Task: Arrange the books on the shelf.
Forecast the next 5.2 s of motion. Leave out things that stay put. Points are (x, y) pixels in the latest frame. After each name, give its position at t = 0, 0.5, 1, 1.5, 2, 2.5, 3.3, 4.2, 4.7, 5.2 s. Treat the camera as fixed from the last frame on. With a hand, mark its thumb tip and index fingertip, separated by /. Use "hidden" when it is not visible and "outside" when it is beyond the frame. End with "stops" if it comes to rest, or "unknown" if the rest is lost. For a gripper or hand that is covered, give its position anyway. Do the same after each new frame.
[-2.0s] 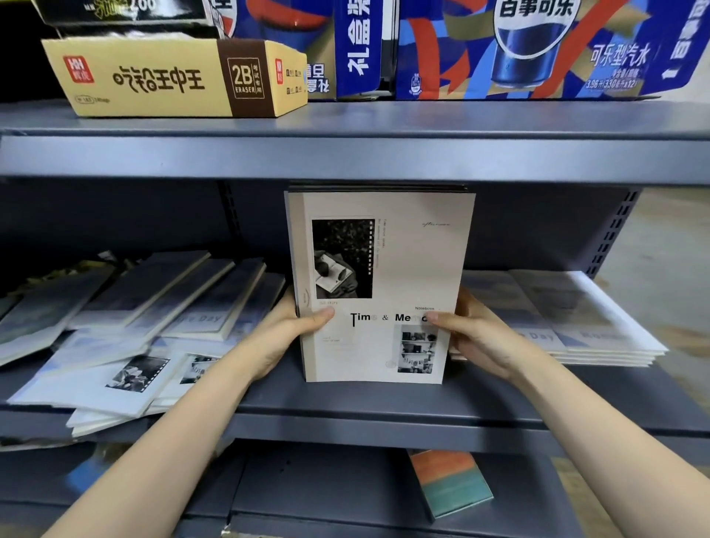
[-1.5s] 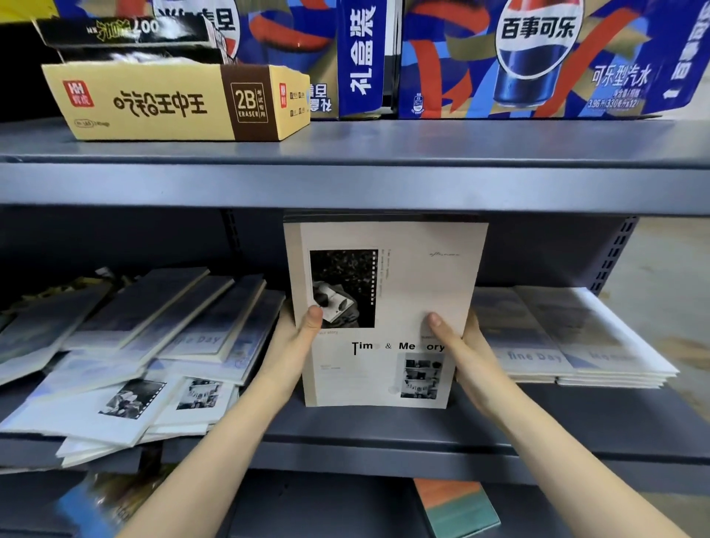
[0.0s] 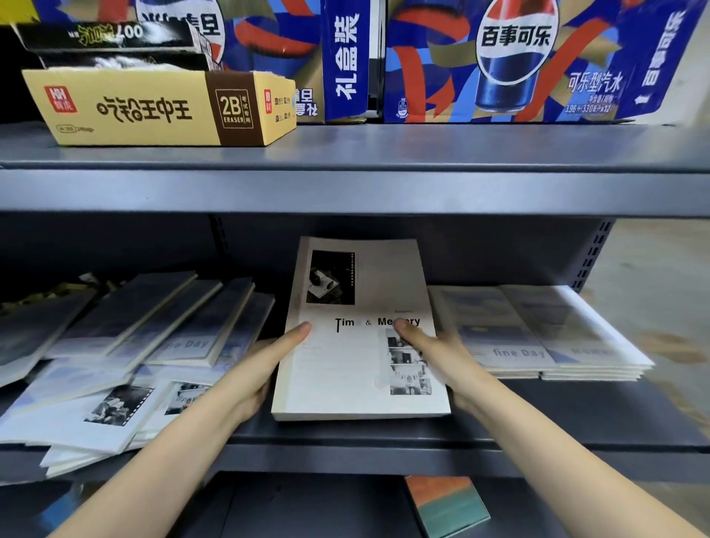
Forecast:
stack of white Time & Memory notebooks: (362, 327) (365, 348) (374, 338) (376, 337) (371, 331) (376, 333) stops
left hand: (318, 327)/(320, 337) (324, 341)/(325, 359) (335, 330)/(335, 347) (338, 328)/(333, 347) (329, 324)/(332, 343) (329, 325)/(331, 347) (334, 374)/(325, 338) (348, 406)/(317, 344) (340, 398)/(314, 354) (342, 397)/(322, 349)
right hand: (396, 318)/(404, 322) (404, 346)/(409, 360) (421, 364)/(424, 361) (431, 415)/(435, 361) (420, 405)/(441, 383) (425, 401)/(442, 379) (443, 369)/(437, 366) (425, 384)/(436, 384) (427, 384)/(439, 387) (427, 383)/(442, 368)

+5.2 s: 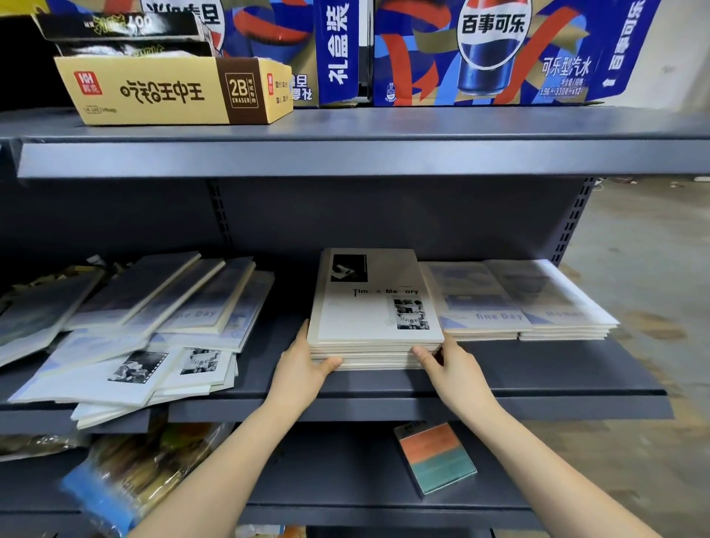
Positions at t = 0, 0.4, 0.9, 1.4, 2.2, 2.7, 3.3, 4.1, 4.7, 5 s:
left hand: (339, 357)/(320, 316) (340, 358)/(314, 321) (330, 364)/(317, 340) (333, 364)/(318, 341) (430, 306)/(432, 282) (478, 331)/(468, 304) (448, 327)/(448, 301) (454, 326)/(447, 300) (538, 330)/(519, 308) (558, 340)/(538, 315)
right hand: (415, 341)/(430, 331) (413, 344)/(427, 345) (415, 363)/(427, 346) (410, 356)/(425, 353) (477, 318)/(477, 311) (499, 332)/(505, 304) (502, 354)/(495, 320) (500, 356)/(502, 318) (532, 303)/(524, 305) (576, 311)/(580, 311)

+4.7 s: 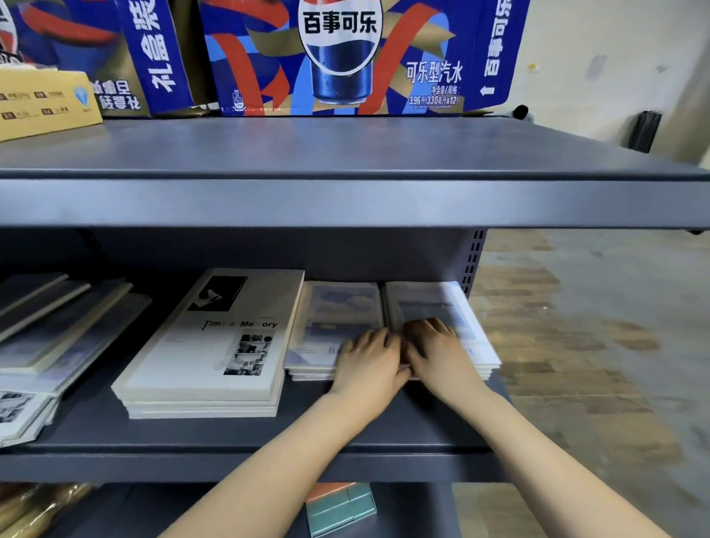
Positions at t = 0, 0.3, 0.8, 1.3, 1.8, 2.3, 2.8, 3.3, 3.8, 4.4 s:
stack of small blue fine Day notebooks: (50, 324) (50, 324) (50, 324) (50, 324) (50, 324) (50, 324) (50, 324) (50, 325) (64, 323) (64, 332)
left hand: (408, 371)/(395, 344) (434, 381)/(420, 350) (414, 401)/(401, 362) (377, 367)/(376, 326) (356, 368)/(359, 330) (243, 332)/(261, 306) outside outside outside outside
right hand: (403, 340)/(405, 340) (459, 347)/(466, 347) (451, 343)/(467, 345) (452, 346)/(457, 328) (358, 372)/(361, 335) (271, 320)/(263, 311) (40, 350)/(46, 339) (29, 356)/(50, 350) (45, 346)/(69, 353) (65, 355)/(85, 354)

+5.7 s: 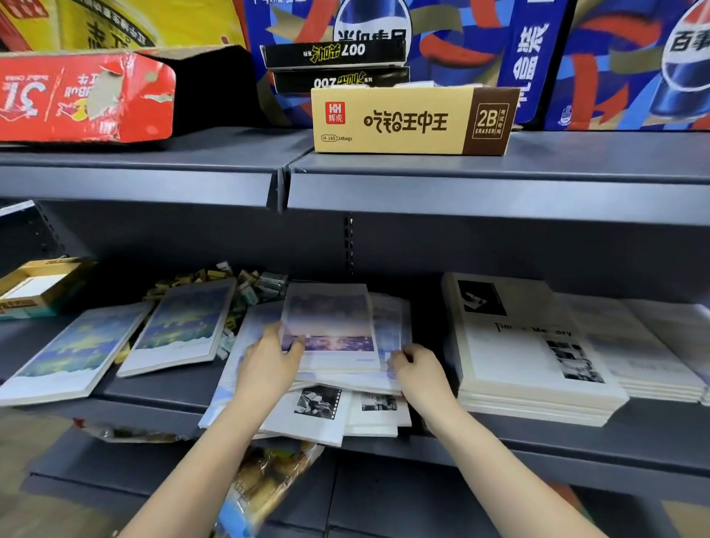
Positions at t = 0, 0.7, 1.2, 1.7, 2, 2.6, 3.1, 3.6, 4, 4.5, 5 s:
stack of small blue fine Day notebooks: (333, 333) (365, 339) (366, 337) (354, 331) (368, 328) (359, 333) (360, 333) (379, 308) (383, 315) (390, 324) (389, 324)
left hand: (298, 336)/(283, 323) (342, 382)/(316, 324) (265, 323)/(256, 337) (386, 371)/(383, 363) (422, 380)/(414, 358) (322, 317)/(312, 331) (348, 320)/(334, 331) (345, 337)/(334, 307) (359, 344)/(331, 304) (358, 316)/(339, 297) (375, 339)/(346, 316)
right hand: (397, 349)/(389, 355) (397, 341)/(403, 359) (401, 340)/(408, 358) (415, 328)/(410, 344) (398, 334)/(393, 351) (390, 334)/(392, 352) (383, 332)/(395, 340) (382, 332)/(399, 301) (388, 330)/(412, 286) (419, 316)/(418, 291) (409, 328)/(418, 305)

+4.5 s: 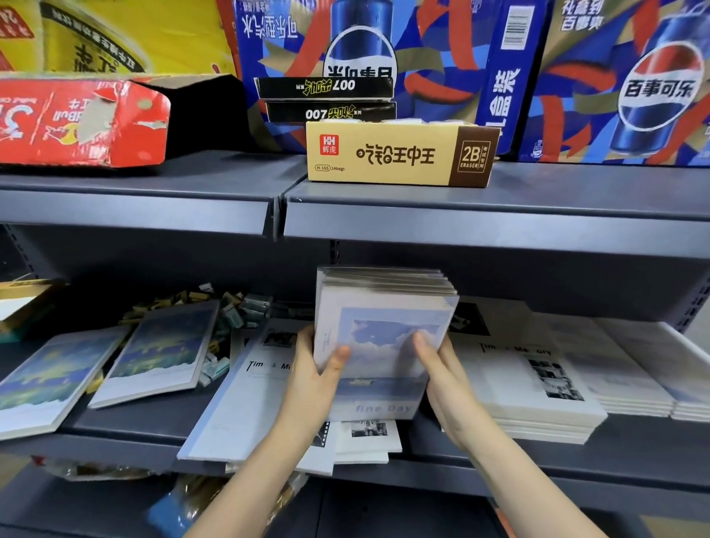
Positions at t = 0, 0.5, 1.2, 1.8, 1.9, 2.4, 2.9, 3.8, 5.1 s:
stack of white Time & Memory notebooks: (515, 359) (515, 359) (515, 359) (515, 359) (515, 359) (451, 357) (442, 359) (430, 354) (357, 346)
stack of small blue fine Day notebooks: (379, 346) (380, 346) (447, 374) (562, 379) (576, 376) (587, 380) (572, 386) (545, 385) (450, 378)
left hand: (349, 339)/(329, 320) (367, 363)/(336, 339) (411, 344)/(422, 374) (539, 335)/(509, 367) (524, 326)/(507, 360) (454, 356)/(432, 372) (461, 350)/(446, 376) (448, 354)/(412, 367) (359, 352)/(331, 373)
right hand: (410, 339)/(407, 313) (399, 350)/(407, 327) (487, 364)/(479, 337) (605, 370)/(581, 357) (620, 371)/(600, 362) (628, 377)/(608, 374) (614, 378)/(590, 372) (585, 382)/(561, 393) (487, 375)/(476, 389)

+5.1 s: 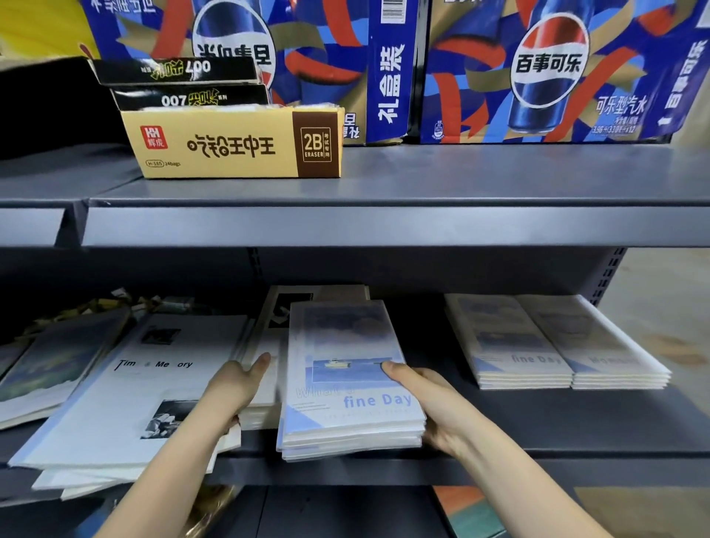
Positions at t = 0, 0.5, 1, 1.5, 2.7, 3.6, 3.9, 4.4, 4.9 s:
stack of white Time & Memory notebooks: (274, 344) (300, 348) stops
stack of small blue fine Day notebooks: (347, 373) (397, 346) (468, 336) (473, 352) (468, 355) (429, 327) (429, 322) (436, 328) (429, 332)
left hand: (266, 352)/(242, 375) (369, 320)/(366, 330) (446, 357)/(443, 329) (453, 368)/(424, 326) (436, 384)/(415, 342) (394, 314)/(381, 319) (415, 309)/(386, 307) (453, 360)/(407, 314) (401, 390)/(409, 330)
right hand: (383, 367)/(373, 382) (432, 353)/(418, 350) (516, 351)/(497, 320) (510, 375)/(495, 333) (484, 392)/(495, 362) (467, 324)/(479, 338) (470, 324)/(482, 328) (467, 328)/(472, 337) (438, 363)/(456, 331)

